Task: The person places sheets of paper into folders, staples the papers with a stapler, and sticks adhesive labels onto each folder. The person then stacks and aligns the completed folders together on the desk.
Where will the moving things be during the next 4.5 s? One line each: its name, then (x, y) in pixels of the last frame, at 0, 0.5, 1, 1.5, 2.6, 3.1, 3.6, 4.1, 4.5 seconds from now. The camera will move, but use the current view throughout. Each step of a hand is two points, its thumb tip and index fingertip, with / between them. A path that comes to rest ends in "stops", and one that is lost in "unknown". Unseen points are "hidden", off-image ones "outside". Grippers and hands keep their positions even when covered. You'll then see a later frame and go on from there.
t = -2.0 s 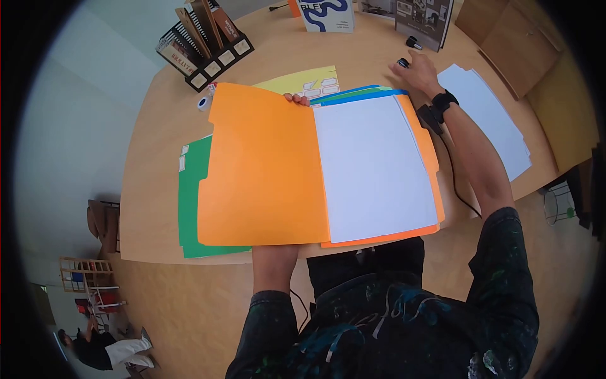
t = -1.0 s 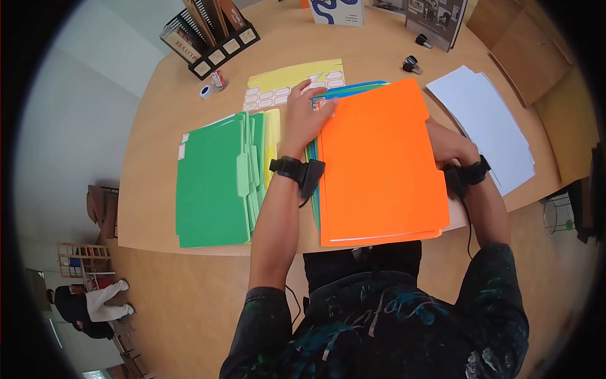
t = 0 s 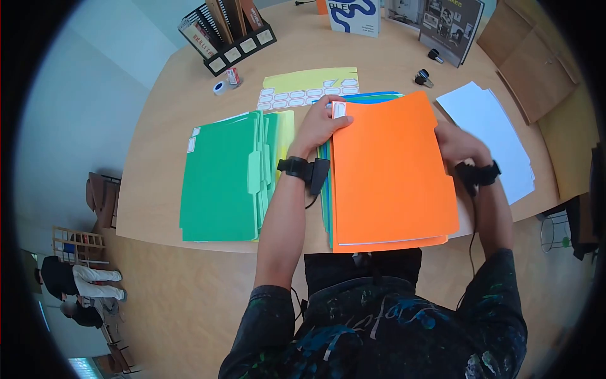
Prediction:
orange folder: (393, 172) (377, 174) (369, 170) (374, 171) (361, 163) (212, 166) (226, 185) (231, 181) (231, 181)
orange folder: (393, 246) (393, 246) (393, 246) (393, 246) (393, 246) (393, 246) (393, 246) (393, 246) (384, 173)
left hand: (353, 118)/(345, 101) (351, 116)/(343, 100) (349, 114)/(342, 99) (348, 110)/(343, 100) (332, 86)/(325, 72) (167, 126)/(170, 121) (192, 134)/(183, 132) (337, 114)/(319, 110) (335, 111)/(325, 100)
right hand: (422, 143)/(414, 117) (379, 63)/(369, 57) (361, 87)/(358, 79) (346, 99)/(352, 94) (422, 93)/(414, 99) (411, 103)/(408, 111) stops

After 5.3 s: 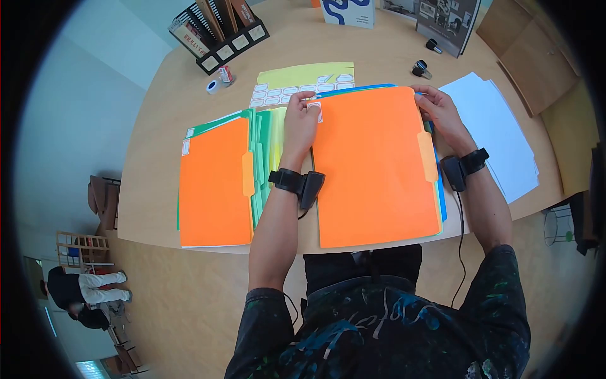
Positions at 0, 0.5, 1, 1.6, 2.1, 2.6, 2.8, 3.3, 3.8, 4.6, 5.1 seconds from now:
orange folder: (375, 168) (380, 169) (327, 181) (329, 176) (332, 173) (325, 172) (329, 172) stops
white paper sheet: hidden hidden (499, 134) (496, 133) (367, 112) (373, 159) (380, 166) stops
small black stapler: (421, 69) (421, 69) (421, 69) (421, 69) (421, 69) (421, 69) (421, 69) (421, 69) (421, 69) (418, 68) (332, 95)
left hand: (316, 103)/(312, 94) (335, 103)/(333, 96) (296, 108)/(296, 102) (304, 221)/(299, 207) (291, 229)/(282, 218) (293, 228)/(281, 213) (293, 227)/(281, 212) (295, 228)/(282, 212) (293, 231)/(282, 217) (284, 107)/(296, 106) (282, 97)/(295, 100)
right hand: (417, 93)/(408, 90) (416, 101)/(412, 91) (440, 89)/(447, 82) (460, 96)/(460, 96) (415, 142)/(411, 138) (395, 168)/(385, 126) (400, 179)/(382, 140) (396, 171)/(377, 136) (407, 121)/(398, 97) (409, 68)/(422, 64) (331, 110)/(332, 89)

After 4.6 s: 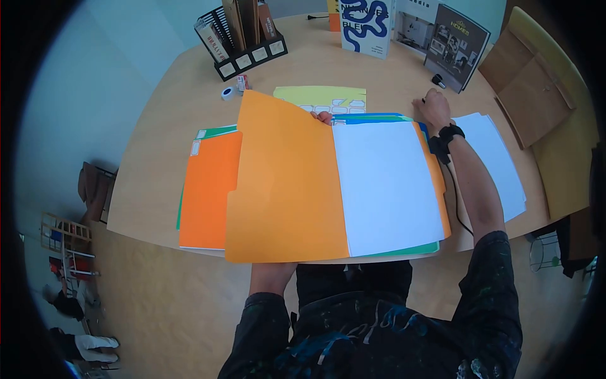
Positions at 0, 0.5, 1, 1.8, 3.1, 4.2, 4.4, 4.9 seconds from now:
orange folder: (337, 188) (337, 190) (338, 187) (339, 189) (392, 193) (388, 190) (385, 183) (381, 182)
small black stapler: (424, 100) (349, 118) (420, 99) (427, 103) stops
left hand: (304, 123)/(317, 123) (300, 113)/(311, 118) (312, 116)/(316, 119) (304, 202)/(300, 195) (352, 146)/(348, 124) (356, 140)/(350, 129) (351, 131)/(349, 122) (351, 133)/(344, 120)
right hand: (415, 100)/(428, 97) (346, 132)/(348, 113) (407, 102)/(418, 95) (407, 179)/(402, 150) (430, 113)/(426, 105) (354, 118)/(357, 117) (391, 113)/(393, 108) (412, 124)/(419, 112)

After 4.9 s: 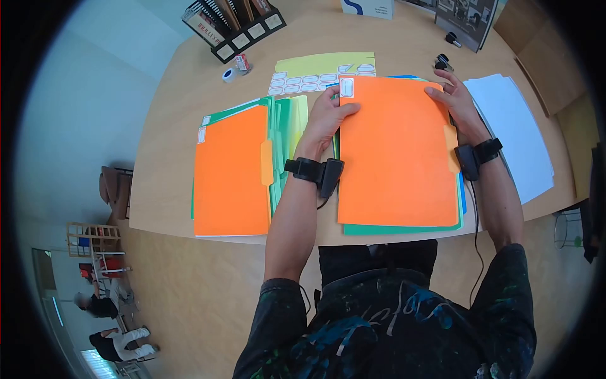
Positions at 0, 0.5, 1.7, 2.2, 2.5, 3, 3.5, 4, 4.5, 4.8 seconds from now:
orange folder: (398, 153) (323, 123) (232, 171) stops
green folder: hidden (433, 185) (401, 165) (403, 167) (404, 167) (406, 172) (406, 172) (408, 175) (404, 166) (399, 160)
left hand: (359, 101)/(351, 88) (230, 84)/(222, 66) (345, 101)/(335, 94) (362, 107)/(340, 84) (363, 105)/(343, 83) (362, 108)/(339, 93) (362, 105)/(351, 97) (363, 107)/(343, 98) (358, 97)/(355, 93) (348, 90)/(348, 87)
right hand: (428, 87)/(434, 73) (431, 83)/(425, 89) (427, 89)/(425, 93) (426, 91)/(424, 95) (425, 91)/(423, 95) (425, 92)/(423, 95) (424, 92)/(422, 96) (424, 93)/(421, 97) (441, 76)/(436, 77) (436, 84)/(428, 83)

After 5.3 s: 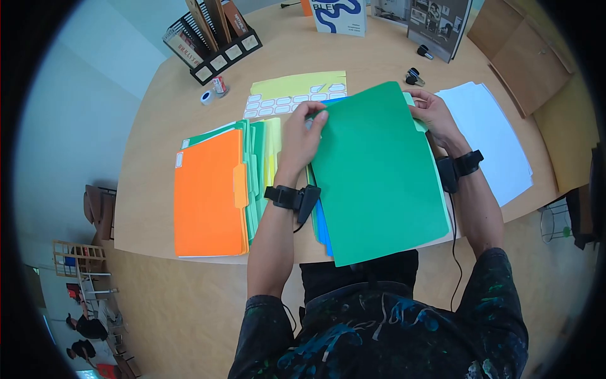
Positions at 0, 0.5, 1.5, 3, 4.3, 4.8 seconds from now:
green folder: (379, 177) (321, 189) (324, 188) (321, 188) (323, 184) (324, 184)
white paper sheet: hidden (492, 142) (367, 129) (376, 184) stops
small black stapler: (414, 78) (414, 78) (414, 78) (414, 78) (335, 94) (409, 73)
left hand: (324, 112)/(322, 108) (280, 105)/(292, 105) (262, 124)/(276, 123) (274, 117)/(288, 116) (281, 106)/(293, 110) (288, 106)/(295, 110)
right hand: (402, 106)/(401, 95) (436, 94)/(443, 90) (401, 171)/(396, 163) (382, 163)/(373, 121) (333, 111)/(336, 92) (398, 77)/(409, 70)

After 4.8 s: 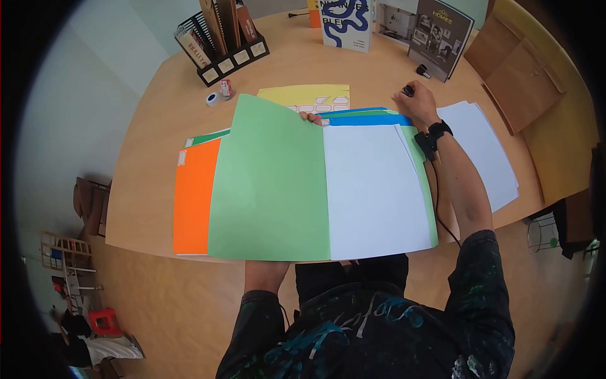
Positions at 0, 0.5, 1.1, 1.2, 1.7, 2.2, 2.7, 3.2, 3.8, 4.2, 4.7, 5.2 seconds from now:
green folder: (326, 189) (326, 191) (388, 185) (387, 190) (386, 190) (376, 192) (373, 188) (374, 175) (380, 183) (219, 176) (220, 195) (221, 194)
left hand: (296, 115)/(303, 119) (295, 117)/(304, 118) (340, 131)/(330, 111) (336, 128)/(327, 111) (333, 135)/(331, 127) (331, 135)/(329, 123) (329, 121)/(326, 115) (337, 124)/(329, 113) (336, 129)/(318, 103) (166, 141)/(154, 130) (198, 148)/(187, 140) (329, 128)/(315, 117)
right hand: (398, 94)/(409, 88) (392, 129)/(390, 106) (400, 172)/(389, 141) (403, 170)/(392, 148) (402, 148)/(397, 130) (347, 110)/(344, 103) (329, 132)/(335, 114) (396, 114)/(401, 103) (407, 116)/(406, 111) (400, 124)/(398, 124) (399, 129)/(403, 117) (405, 124)/(416, 110)

